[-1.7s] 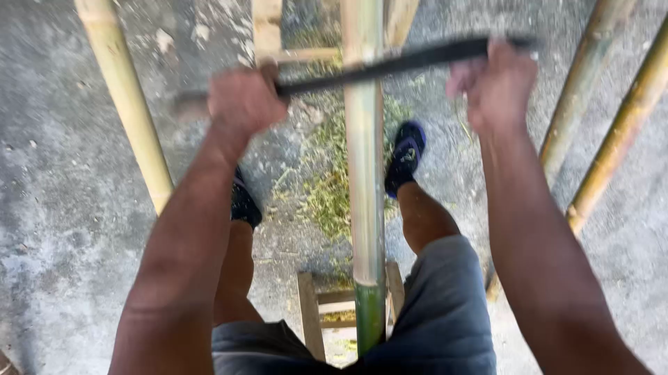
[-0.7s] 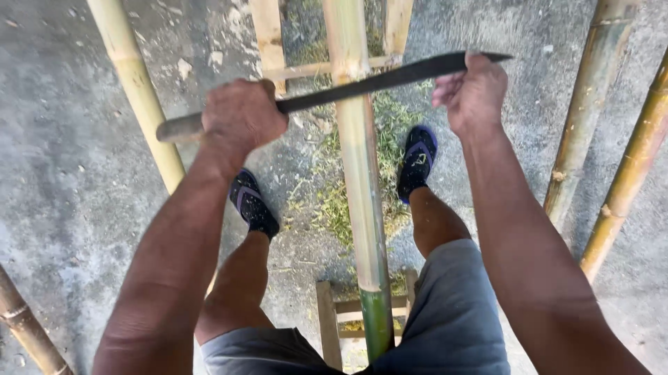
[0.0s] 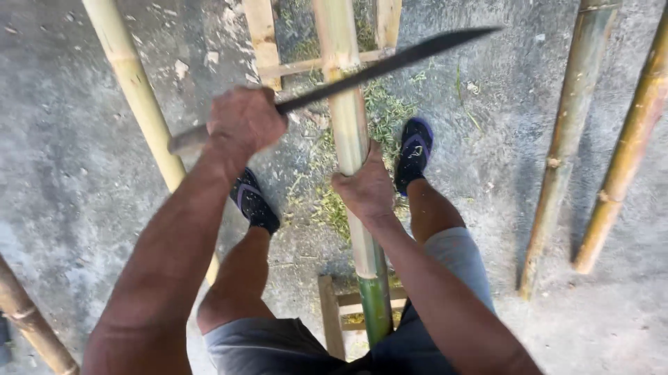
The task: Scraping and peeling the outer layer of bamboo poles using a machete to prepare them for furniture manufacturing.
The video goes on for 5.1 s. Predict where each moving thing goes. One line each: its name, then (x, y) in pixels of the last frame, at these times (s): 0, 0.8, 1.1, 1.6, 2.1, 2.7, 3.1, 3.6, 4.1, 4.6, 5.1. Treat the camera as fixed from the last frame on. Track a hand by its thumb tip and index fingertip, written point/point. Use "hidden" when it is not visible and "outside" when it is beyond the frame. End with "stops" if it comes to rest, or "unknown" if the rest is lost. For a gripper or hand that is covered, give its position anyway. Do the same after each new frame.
machete with wooden handle: (336, 86) (342, 77) (333, 101) (300, 60) (366, 91) (367, 88) (385, 80) (382, 98) (373, 63) (352, 76) (383, 81)
left hand: (271, 105)/(266, 112) (272, 95)/(274, 92) (270, 100)/(265, 103) (269, 91)/(261, 91) (297, 116)/(295, 118) (301, 107)/(296, 111) (305, 101)/(302, 101) (305, 110)/(303, 104) (307, 98)/(303, 103) (288, 104)/(286, 105) (308, 101)/(301, 105)
right hand: (324, 176)/(361, 131) (346, 177)/(373, 140) (344, 175)/(373, 138) (343, 176)/(373, 139) (341, 182)/(370, 145) (346, 181)/(378, 144) (346, 182)/(375, 148) (345, 181)/(377, 146) stops

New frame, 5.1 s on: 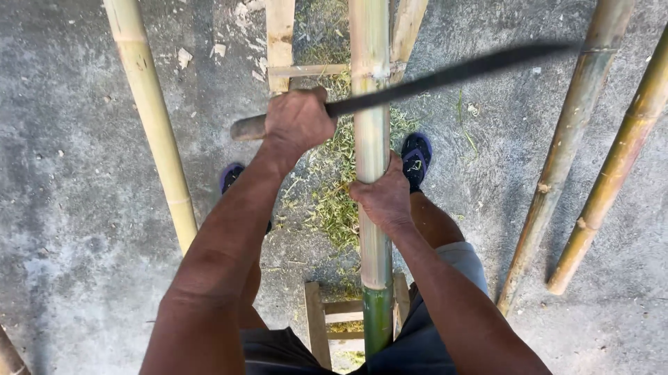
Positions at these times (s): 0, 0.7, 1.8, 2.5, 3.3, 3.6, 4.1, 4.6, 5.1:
machete with wooden handle: (397, 92) (413, 122) (406, 72) (399, 74) (290, 186) (285, 146) (309, 136) stops
partly peeled green bamboo pole: (373, 167) (377, 172) (379, 174) (375, 170) (387, 170) (383, 167) (383, 178) stops
left hand: (320, 104)/(311, 106) (330, 128)/(323, 133) (332, 112)/(330, 109) (321, 95)/(316, 96) (298, 248)/(296, 252) (290, 218)/(292, 221) (301, 216)/(301, 221) stops
right hand: (353, 185)/(385, 150) (357, 188)/(385, 153) (355, 191)/(386, 157) (358, 191)/(388, 159) outside/(386, 5) (388, 30)/outside (387, 64)/(386, 60) (395, 55)/(389, 40) (410, 42)/(412, 9)

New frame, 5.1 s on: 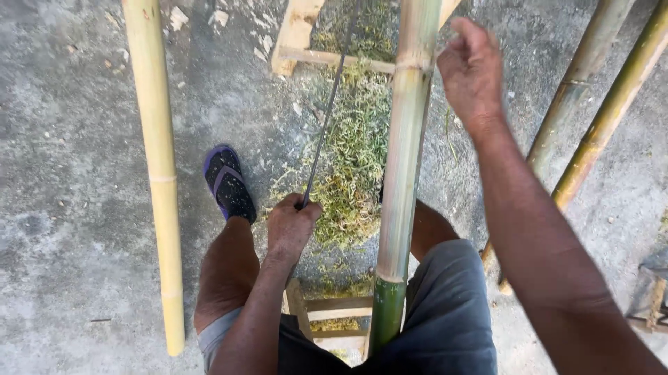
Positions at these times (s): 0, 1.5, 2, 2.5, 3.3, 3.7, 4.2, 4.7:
machete with wooden handle: (326, 127) (387, 99) (366, 60) (366, 69) (375, 215) (358, 272) (368, 169) (362, 57)
left hand: (313, 210)/(311, 216) (321, 135)/(317, 135) (346, 73)/(314, 73) (356, 78)/(315, 87) (355, 237)/(320, 236) (346, 289)/(317, 286) (356, 176)/(322, 182) (359, 65)/(322, 68)
right hand: (444, 51)/(449, 22) (457, 66)/(474, 61) (440, 57)/(448, 45) (439, 65)/(441, 59) (425, 204)/(436, 181) (422, 262)/(432, 241) (431, 169)/(439, 156) (444, 71)/(447, 75)

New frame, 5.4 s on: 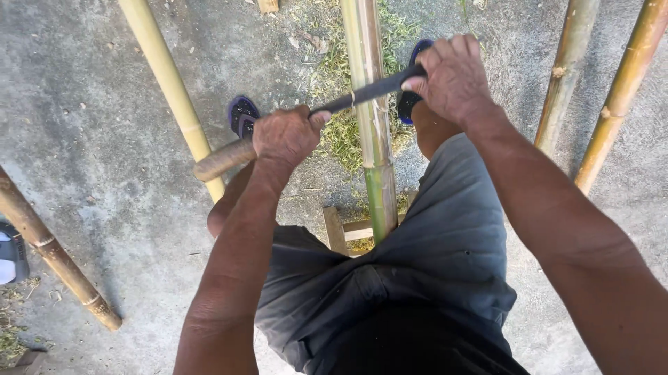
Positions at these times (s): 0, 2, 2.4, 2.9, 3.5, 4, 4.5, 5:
machete with wooden handle: (336, 105) (318, 8) (332, 117) (328, 84) outside (338, 143) (327, 87) (335, 97)
left hand: (327, 113)/(305, 125) (304, 21)/(283, 39) (318, 125)/(297, 136) (316, 92)/(294, 111) outside/(276, 7) (325, 146)/(303, 158) (321, 97)/(299, 110) (322, 111)/(302, 124)
right hand: (401, 87)/(424, 65) outside (390, 100)/(411, 80) (392, 68)/(413, 48) outside (402, 127)/(424, 112) (397, 63)/(415, 43) (400, 82)/(415, 60)

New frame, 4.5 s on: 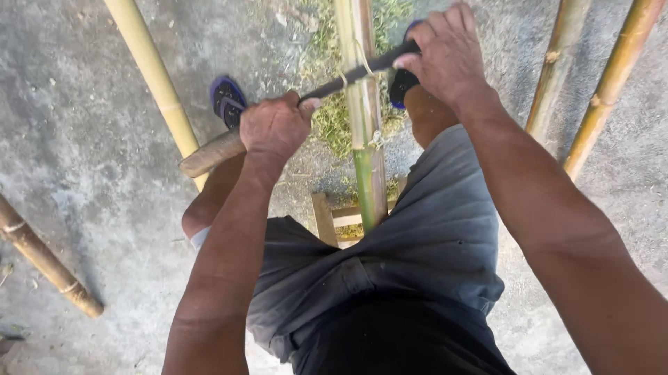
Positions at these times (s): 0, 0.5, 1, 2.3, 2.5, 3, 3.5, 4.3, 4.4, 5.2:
machete with wooden handle: (326, 90) (333, 100) (334, 150) (336, 114) (338, 126) (354, 138) (390, 159) (306, 245) (295, 242) (297, 242)
left hand: (319, 101)/(296, 114) (320, 116)/(299, 127) (325, 144)/(300, 157) (322, 121)/(302, 135) (328, 135)/(312, 141) (346, 151)/(326, 160) (371, 227)/(371, 223) (313, 300)/(311, 307) (309, 290)/(307, 296) (306, 264)/(307, 269)
right hand: (398, 66)/(416, 45) (401, 86)/(416, 62) (403, 125)/(418, 105) (404, 97)/(419, 76) (405, 105)/(416, 86) (424, 93)/(440, 53) (367, 196)/(364, 165) (450, 114)/(450, 96) (459, 103)/(459, 85) (416, 143)/(417, 146)

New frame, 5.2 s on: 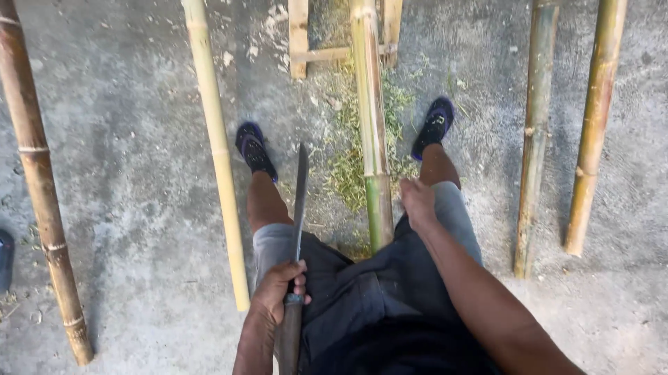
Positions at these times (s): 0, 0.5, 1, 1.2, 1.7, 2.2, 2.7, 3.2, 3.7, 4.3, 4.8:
machete with wooden handle: (297, 245) (294, 244) (304, 243) (302, 244) (301, 242) (298, 241) (299, 187) (343, 72) (342, 64) (350, 64) (330, 53)
partly peeled green bamboo pole: (373, 120) (367, 104) (370, 112) (368, 108) (365, 108) (368, 114) (360, 115) stops
left hand: (303, 265)/(303, 272) (301, 264)/(300, 271) (307, 263)/(305, 273) (306, 261)/(305, 271) (305, 258)/(304, 269) (304, 257)/(303, 269) (286, 207)/(287, 225) (298, 88)/(292, 96) (295, 65)/(283, 69) (303, 65)/(291, 74) (295, 47)/(287, 49)
right hand: (402, 182)/(403, 187) (366, 161)/(371, 128) (361, 202)/(384, 181) (359, 203)/(385, 180) (358, 202)/(388, 177) (358, 201)/(383, 178) (361, 140)/(378, 102) (407, 45)/(417, 40) (418, 43)/(417, 39) (418, 36)/(422, 46) (423, 53)/(411, 53)

